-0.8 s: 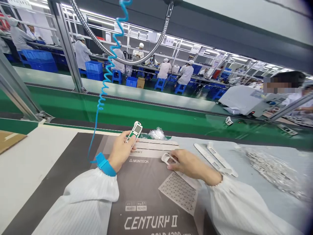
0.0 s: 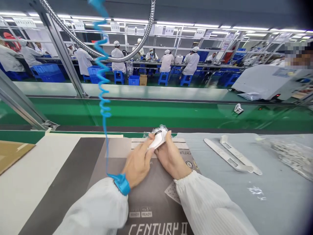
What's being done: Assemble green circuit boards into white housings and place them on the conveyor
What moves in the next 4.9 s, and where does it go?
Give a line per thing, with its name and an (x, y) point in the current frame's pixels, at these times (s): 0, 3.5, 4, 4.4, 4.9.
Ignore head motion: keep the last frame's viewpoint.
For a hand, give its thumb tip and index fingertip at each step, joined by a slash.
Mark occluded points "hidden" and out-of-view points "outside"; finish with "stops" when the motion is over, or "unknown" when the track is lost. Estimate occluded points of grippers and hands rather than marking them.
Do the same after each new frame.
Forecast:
white thermometer body with green circuit board: (156, 140) hidden hidden hidden (49, 116)

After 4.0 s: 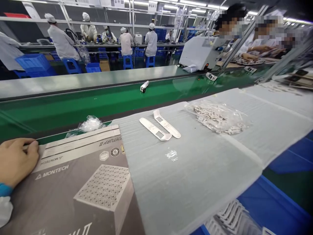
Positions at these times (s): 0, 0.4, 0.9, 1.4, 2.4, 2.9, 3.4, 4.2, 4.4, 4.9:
stack of white housing covers: hidden hidden (132, 138) (143, 136) stops
white thermometer body with green circuit board: (145, 86) (145, 86) (145, 86) (145, 86) (145, 86) (145, 86) (145, 86) (145, 86) (108, 96) (105, 127)

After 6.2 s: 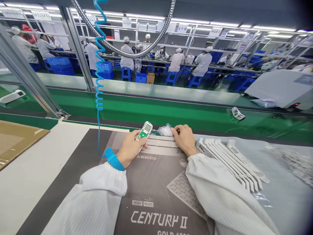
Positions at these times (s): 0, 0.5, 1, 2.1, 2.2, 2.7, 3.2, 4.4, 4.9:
white thermometer body with green circuit board: (143, 134) (123, 132) hidden (185, 144) (187, 147) (182, 136) (184, 134) (125, 107) (78, 101)
white housing cover: hidden (199, 153) (191, 153) (171, 150) (174, 154) (155, 143) (162, 139) (120, 108) hidden
left hand: (148, 138)/(148, 134) (151, 137)/(150, 131) (137, 121)/(148, 128) (171, 160)/(165, 148) (171, 161)/(163, 153) (163, 144)/(160, 132) (154, 140)/(154, 142) (121, 112)/(122, 110) (132, 127)/(131, 124)
right hand: (175, 128)/(176, 131) (199, 155)/(206, 162) (185, 143)/(189, 149) (180, 131)/(170, 136) (182, 130)/(174, 140) (165, 133)/(155, 136) (176, 129)/(168, 129) (160, 137)/(161, 133) (158, 141)/(160, 134)

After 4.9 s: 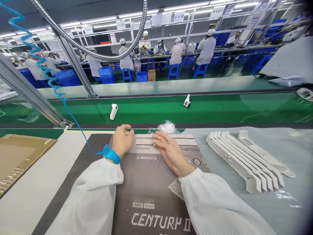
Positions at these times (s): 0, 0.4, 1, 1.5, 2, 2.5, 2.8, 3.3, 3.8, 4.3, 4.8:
white thermometer body with green circuit board: (187, 101) (187, 101) (187, 101) (187, 101) (160, 102) (153, 105) (149, 133) (135, 133) (139, 135) (128, 130) (130, 132)
left hand: (130, 129)/(128, 126) (139, 142)/(141, 139) (139, 141)/(140, 139) (137, 141)/(139, 139) (136, 140)/(140, 140) (134, 136)/(136, 132) (147, 138)/(150, 135) (138, 136)/(140, 135) (138, 136)/(141, 135) (133, 130)/(134, 132) (139, 131)/(139, 134)
right hand: (154, 140)/(157, 133) (154, 140)/(156, 134) (154, 141)/(155, 134) (150, 143)/(151, 138) (161, 105)/(163, 103) (159, 99)/(158, 98) (160, 120)/(157, 118) (163, 132)/(164, 135) (150, 130)/(150, 133) (179, 129)/(179, 129) (223, 156)/(229, 163)

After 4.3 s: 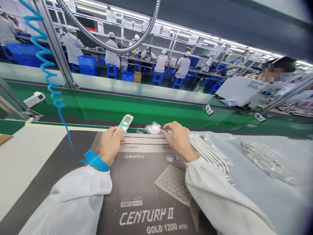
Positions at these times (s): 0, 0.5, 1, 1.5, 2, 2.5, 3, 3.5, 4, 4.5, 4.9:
white thermometer body with green circuit board: (123, 127) (126, 129) (130, 131) (118, 124) (137, 133) (142, 138) (150, 139) (142, 139) (145, 141) (139, 140) (93, 114)
white housing cover: hidden (196, 152) (138, 144) (143, 138) (148, 147) (147, 142) (155, 141) (147, 142) (149, 143) (144, 138) (106, 114)
left hand: (125, 127)/(125, 130) (132, 129)/(130, 132) (138, 138)/(132, 134) (121, 125)/(121, 125) (139, 138)/(139, 129) (143, 142)/(143, 137) (151, 147)/(151, 137) (148, 144)/(143, 133) (150, 145)/(148, 134) (144, 135)/(142, 144) (109, 119)/(109, 117)
right hand: (166, 130)/(165, 130) (197, 153)/(200, 158) (140, 140)/(137, 136) (151, 138)/(149, 134) (152, 137)/(152, 139) (151, 140)/(149, 138) (164, 128)/(153, 132) (157, 129)/(148, 132) (159, 129)/(151, 133) (153, 132)/(146, 132) (148, 136)/(146, 134)

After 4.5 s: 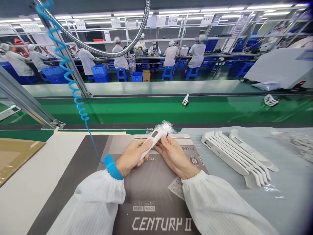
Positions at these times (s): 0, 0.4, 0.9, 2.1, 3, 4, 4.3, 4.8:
white thermometer body with green circuit board: (153, 140) (108, 118) (79, 113) stops
white housing cover: (153, 140) (116, 117) hidden hidden hidden hidden hidden hidden
white thermometer body with green circuit board: (186, 100) (186, 100) (186, 100) (186, 100) (186, 100) (186, 100) (140, 101) (140, 105)
left hand: (152, 137)/(151, 146) (118, 122)/(119, 121) (121, 124)/(117, 120) (136, 141)/(134, 137) (136, 141)/(135, 137) (134, 142)/(135, 139) (132, 142)/(136, 137) (129, 138)/(132, 133)
right hand: (162, 133)/(154, 133) (157, 138)/(155, 135) (157, 139)/(156, 134) (155, 140)/(154, 138) (154, 141)/(154, 138) (145, 122)/(146, 123) (135, 105)/(136, 102) (141, 100)/(142, 97)

